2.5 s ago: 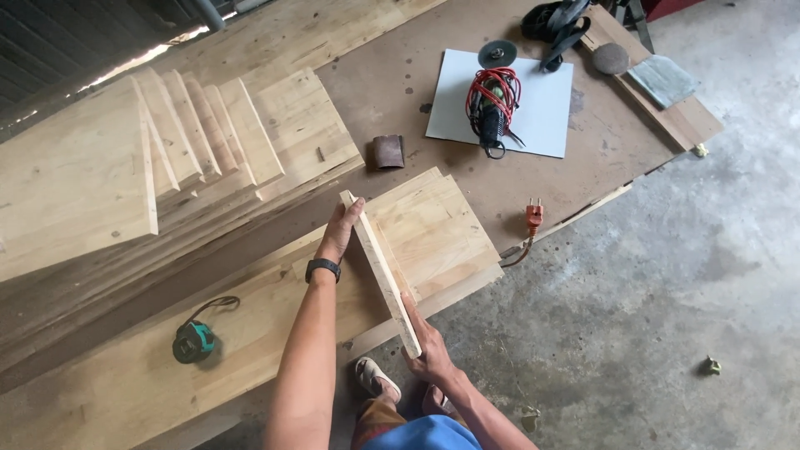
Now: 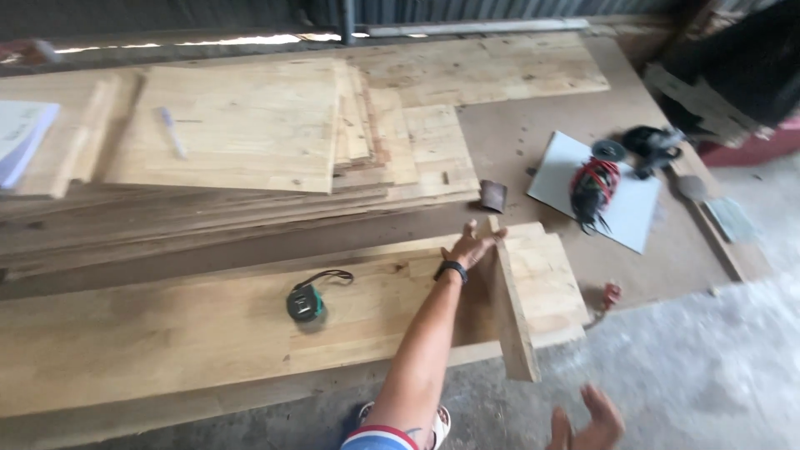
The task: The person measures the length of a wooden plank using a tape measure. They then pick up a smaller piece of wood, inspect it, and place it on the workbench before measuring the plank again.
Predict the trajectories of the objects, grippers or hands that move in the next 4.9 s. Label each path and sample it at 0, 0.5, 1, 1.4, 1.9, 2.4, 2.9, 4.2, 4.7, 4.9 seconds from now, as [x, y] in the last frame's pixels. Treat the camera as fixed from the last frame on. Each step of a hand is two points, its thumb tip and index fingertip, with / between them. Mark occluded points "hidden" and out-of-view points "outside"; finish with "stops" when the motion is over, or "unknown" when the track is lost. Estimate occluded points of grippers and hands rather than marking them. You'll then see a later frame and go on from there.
small rectangular wooden board: [509, 302] [504, 293] [506, 295] [511, 295] [504, 295] [504, 295] [503, 294] [508, 295] [514, 293] [510, 252]
left hand: [504, 228]/[473, 220] [499, 233]/[477, 224] [503, 233]/[496, 234] [498, 232]/[495, 232] [501, 231]/[497, 229] [502, 231]/[496, 230] [499, 232]/[494, 230] [515, 258]/[501, 249] [511, 259]/[485, 245] [460, 282]/[444, 262]
right hand: [563, 406]/[597, 396] [501, 380]/[533, 346] [505, 353]/[523, 326] [535, 377]/[528, 326] [505, 354]/[520, 325] [504, 354]/[519, 326] [504, 355]/[520, 326] [505, 354]/[518, 327] [512, 351]/[515, 345] [508, 315]/[520, 325]

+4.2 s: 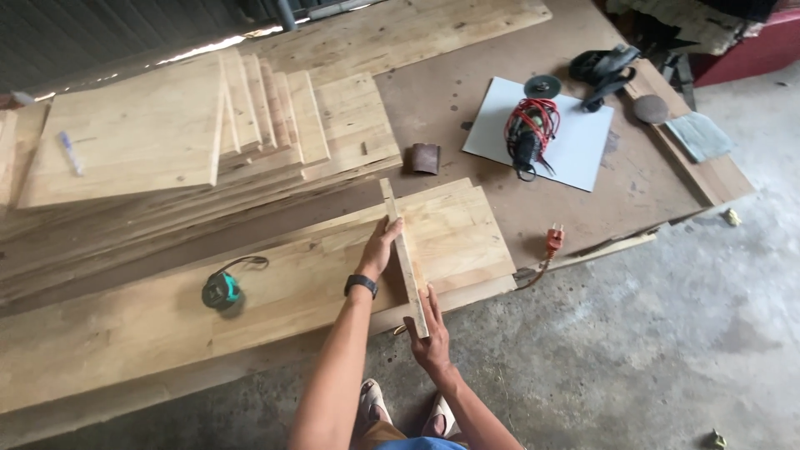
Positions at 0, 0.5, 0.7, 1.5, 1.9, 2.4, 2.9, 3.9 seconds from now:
small rectangular wooden board: [405, 259] [405, 256] [406, 213] [391, 83] [376, 86] stops
left hand: [400, 220]/[399, 213] [387, 221]/[383, 212] [354, 253]/[344, 235] [319, 270]/[299, 250] stops
right hand: [407, 318]/[421, 289] [413, 314]/[422, 307] [416, 279]/[434, 288] [400, 122]/[408, 132] [383, 131]/[396, 141] [389, 146]/[394, 145] [388, 146]/[394, 145] [390, 147]/[397, 155]

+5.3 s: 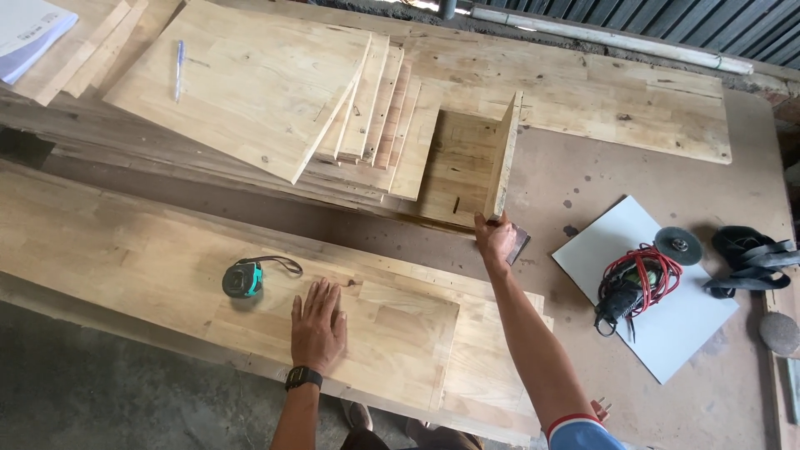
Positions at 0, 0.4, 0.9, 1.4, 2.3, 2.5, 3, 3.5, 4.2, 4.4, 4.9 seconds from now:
teal and black tape measure: [242, 279] [242, 279] [242, 279] [242, 279] [242, 279] [242, 279] [240, 282] [233, 292] stops
left hand: [342, 314]/[337, 285] [342, 314]/[337, 285] [343, 314]/[338, 284] [341, 315]/[338, 285] [341, 315]/[337, 288] [341, 323]/[341, 294] [259, 291]/[260, 262] [253, 301]/[252, 276] stops
right hand: [478, 214]/[490, 217] [477, 216]/[492, 219] [477, 219]/[492, 222] [477, 240]/[491, 227] [430, 371]/[452, 350] [431, 370]/[452, 355] [427, 390]/[444, 380] [440, 385]/[452, 378] [438, 390]/[440, 393] stops

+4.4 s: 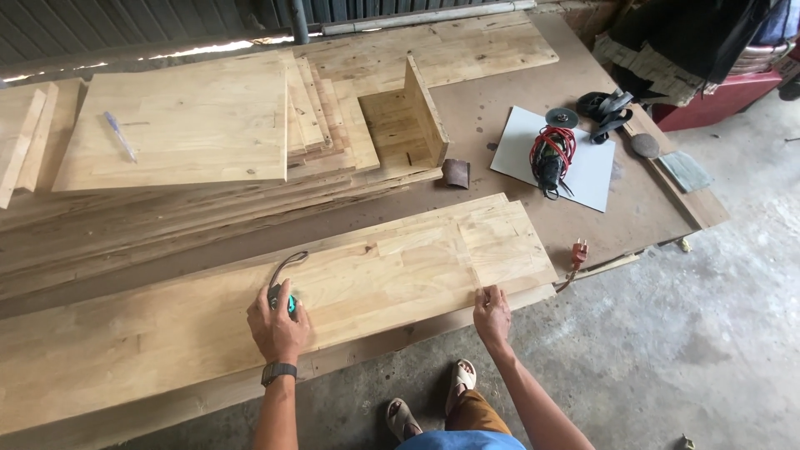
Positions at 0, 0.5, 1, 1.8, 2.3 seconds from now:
teal and black tape measure: [281, 300] [283, 300] [283, 302] [284, 301] [426, 317]
left hand: [295, 305]/[287, 282] [297, 304]/[289, 281] [298, 306]/[289, 283] [296, 304]/[275, 280] [414, 307]/[422, 297]
right hand: [480, 290]/[481, 294] [481, 290]/[484, 295] [467, 263]/[478, 246] [484, 300]/[483, 293] [456, 320]/[439, 304]

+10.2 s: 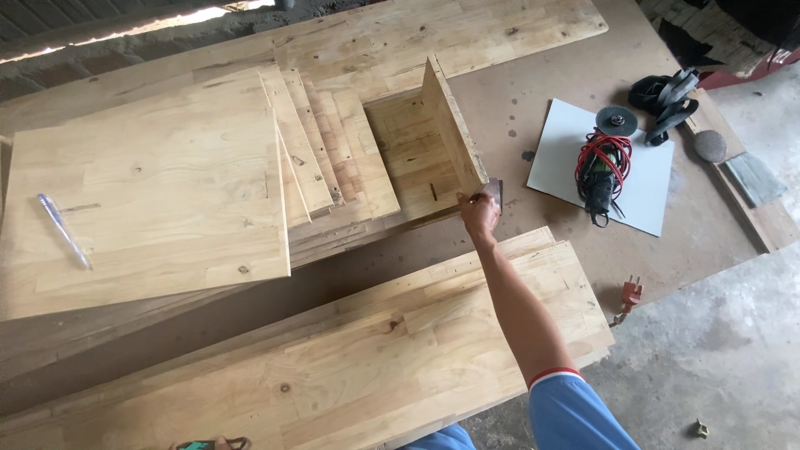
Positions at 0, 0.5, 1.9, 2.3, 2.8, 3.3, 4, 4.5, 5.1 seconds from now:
teal and black tape measure: hidden [231, 436] [104, 432] [105, 384] [126, 368] [143, 366] [132, 371] [136, 369] [83, 373]
right hand: [459, 195]/[468, 200] [404, 286]/[400, 264] [289, 389]/[303, 371] [230, 449]/[233, 421] outside/[215, 431] outside/[217, 432] outside/[218, 431] stops

